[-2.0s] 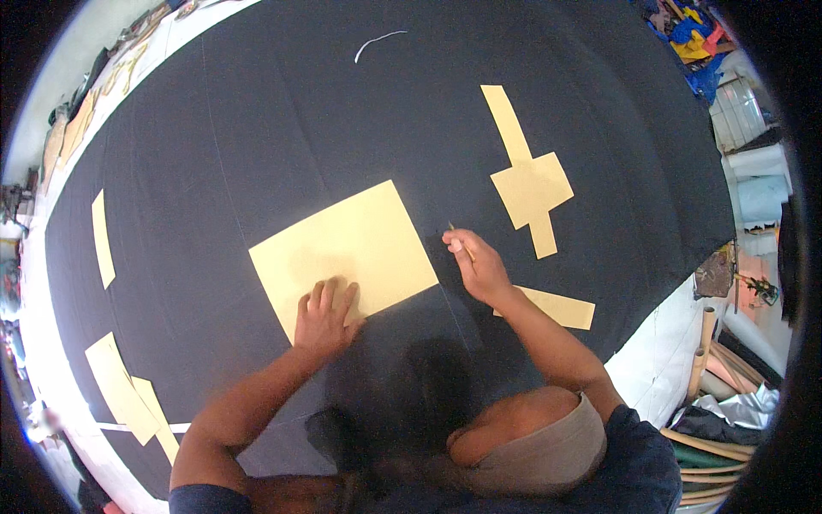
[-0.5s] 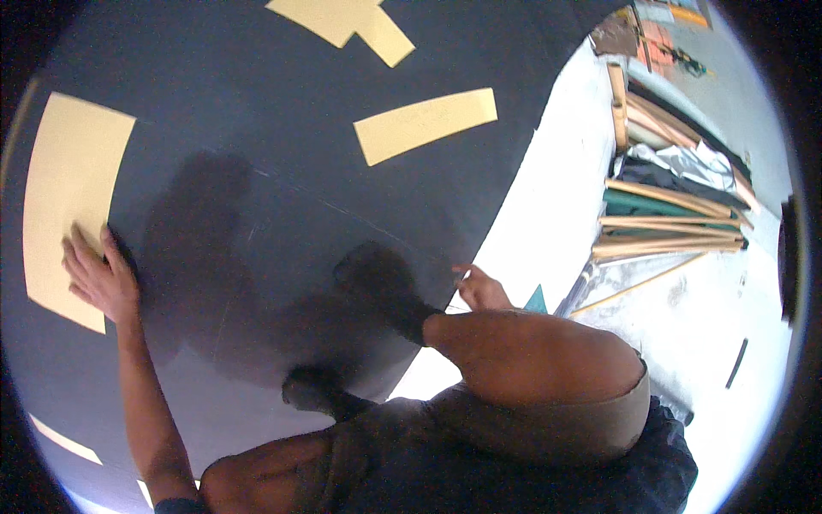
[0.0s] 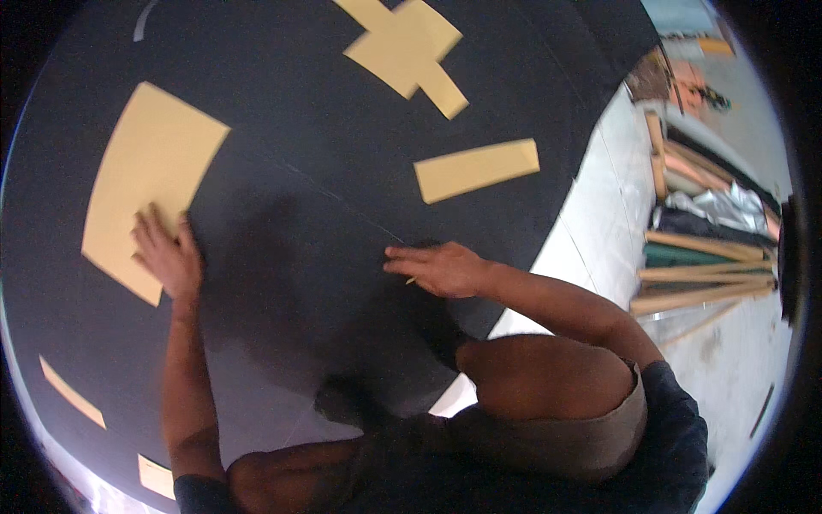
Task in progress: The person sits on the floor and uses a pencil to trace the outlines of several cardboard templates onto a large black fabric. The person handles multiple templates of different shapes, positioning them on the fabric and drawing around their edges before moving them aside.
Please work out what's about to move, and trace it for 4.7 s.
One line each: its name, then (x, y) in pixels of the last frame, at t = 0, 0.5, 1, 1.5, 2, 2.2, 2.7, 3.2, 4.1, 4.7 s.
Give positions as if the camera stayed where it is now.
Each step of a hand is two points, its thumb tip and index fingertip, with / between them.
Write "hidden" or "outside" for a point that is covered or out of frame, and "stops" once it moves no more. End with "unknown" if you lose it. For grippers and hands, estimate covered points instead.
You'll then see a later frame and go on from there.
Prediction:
large rectangular cardboard template: (148, 182) (140, 185) (146, 190) (154, 184) (155, 184) (155, 181) (164, 177) (149, 191) stops
thin pencil: (412, 279) (244, 187) (232, 101) (245, 99) (240, 93) (242, 93) (241, 99) (231, 101) (235, 108) (244, 103)
left hand: (181, 216)/(150, 204) (192, 287)/(166, 270) (182, 229)/(153, 234) (193, 222)/(163, 235) (193, 221)/(163, 226) (190, 219)/(161, 225) unknown
right hand: (417, 276)/(401, 263) (247, 181)/(234, 175) (227, 116)/(217, 92) (240, 111)/(234, 90) (233, 109)/(224, 85) (236, 108)/(226, 88) (233, 109)/(225, 91) (228, 116)/(216, 97) (228, 125)/(217, 108) (235, 118)/(224, 102)

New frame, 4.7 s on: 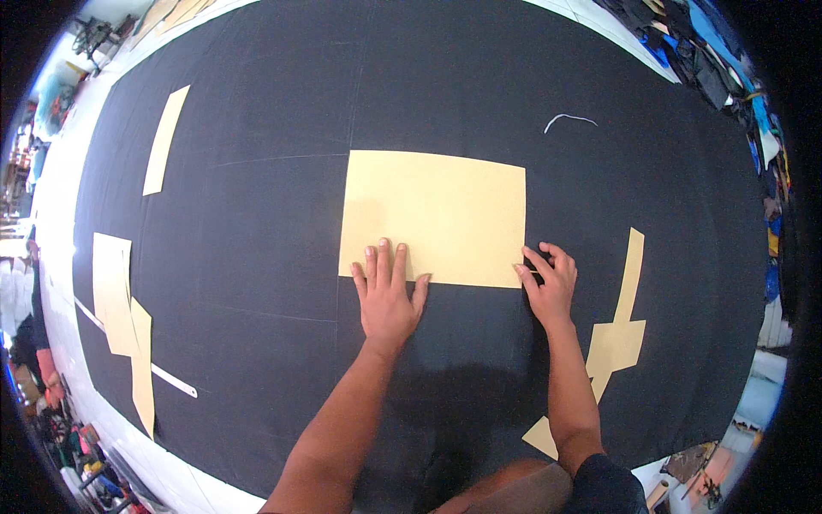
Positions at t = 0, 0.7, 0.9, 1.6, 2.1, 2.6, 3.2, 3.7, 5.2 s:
thin pencil: (533, 271) (530, 269) (500, 241) (374, 142) (385, 146) (441, 151) (543, 169) (539, 169) hidden
right hand: (518, 270)/(526, 251) (520, 267)/(529, 249) (539, 222)/(535, 212) (359, 145)/(361, 143) (381, 148)/(382, 146) (434, 154)/(435, 152) (529, 166)/(528, 171) (529, 169)/(531, 170) (523, 287)/(522, 279)

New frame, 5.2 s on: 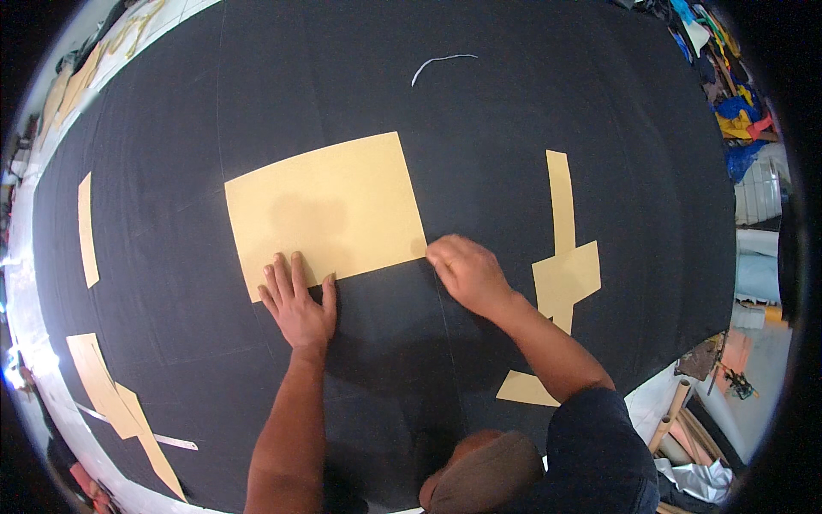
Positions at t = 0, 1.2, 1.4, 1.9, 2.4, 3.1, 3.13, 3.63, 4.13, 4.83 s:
large rectangular cardboard template: hidden (326, 213) (326, 209) (321, 214) (121, 318) (135, 325) stops
thin pencil: hidden hidden (484, 261) hidden hidden hidden hidden hidden hidden (509, 396)
right hand: (435, 253)/(433, 243) (440, 268)/(433, 253) (469, 262)/(464, 250) unknown

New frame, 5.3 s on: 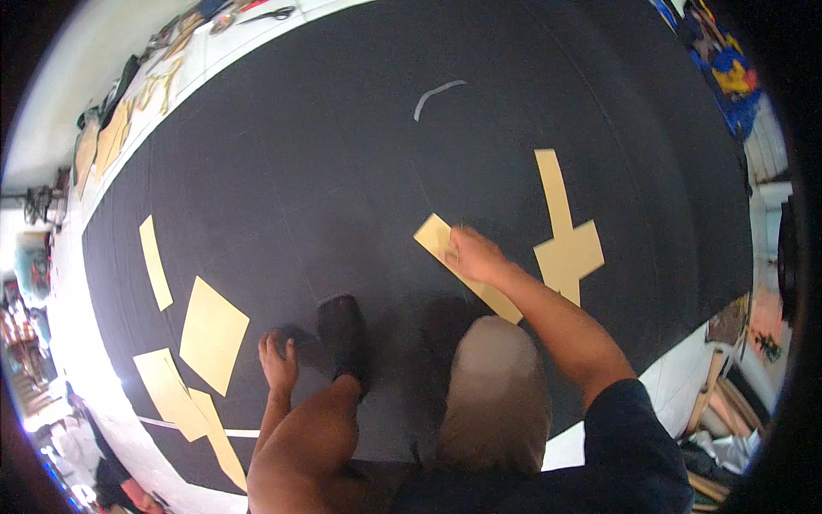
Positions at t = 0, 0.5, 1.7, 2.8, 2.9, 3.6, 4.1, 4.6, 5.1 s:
wide cardboard strip template: (467, 269) (422, 221) (337, 179) (337, 179) (337, 179) (346, 172) stops
left hand: (291, 342)/(276, 332) (282, 307)/(258, 303) (298, 318)/(278, 314) (240, 210)/(235, 200) (293, 208)/(289, 190) (369, 194)/(351, 171) (374, 200)/(355, 176) (372, 197)/(351, 175) (361, 196)/(339, 177)
right hand: (446, 258)/(458, 245) (399, 246)/(409, 224) (456, 77)/(447, 70) (537, 36)/(543, 29) (500, 37)/(503, 37) (420, 156)/(433, 150) (424, 161)/(437, 150) (428, 159)/(438, 148) (432, 157)/(444, 147)

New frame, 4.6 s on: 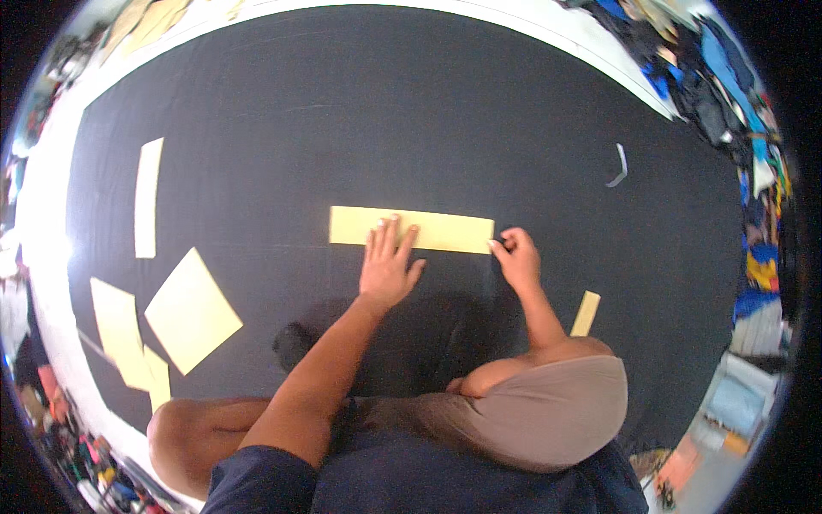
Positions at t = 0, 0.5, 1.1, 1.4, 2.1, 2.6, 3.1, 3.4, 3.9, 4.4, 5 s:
thin pencil: hidden hidden hidden hidden hidden (364, 203) (357, 208) (353, 210) (401, 215) (478, 222) (495, 224)
left hand: (422, 260)/(412, 224) (411, 252)/(398, 219) (410, 253)/(396, 220) (416, 238)/(390, 219) (422, 241)/(384, 216) (418, 248)/(385, 212) (418, 247)/(385, 211) (417, 248)/(385, 212) (419, 251)/(384, 227) (418, 244)/(381, 218) (410, 241)/(391, 210)
right hand: (491, 245)/(505, 237) (495, 243)/(510, 238) (494, 245)/(509, 240) (489, 244)/(504, 238) (506, 224)/(509, 226) (367, 202)/(365, 198) (351, 209)/(350, 204) (352, 209)/(352, 206) (399, 215)/(397, 211) (467, 221)/(466, 218) (496, 223)/(494, 222)

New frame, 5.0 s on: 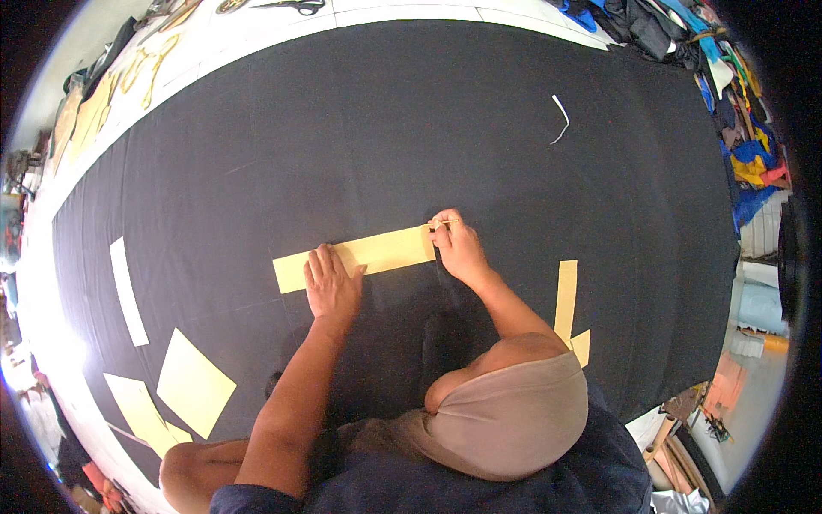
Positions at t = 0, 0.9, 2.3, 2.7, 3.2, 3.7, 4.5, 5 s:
thin pencil: (439, 224) (435, 229) (477, 226) (453, 185) (458, 189) (465, 183) stops
wide cardboard strip template: (355, 257) (354, 256) (354, 254) (344, 218) stops
left hand: (361, 266)/(334, 241) (370, 268)/(383, 239) (377, 293)/(365, 259) (369, 257)/(355, 225) unknown
right hand: (439, 222)/(439, 221) (434, 227)/(437, 222) (464, 240)/(467, 228) (426, 210)/(443, 201) (427, 213)/(450, 201) (434, 215)/(452, 189) (438, 214)/(455, 180) (431, 213)/(453, 202)

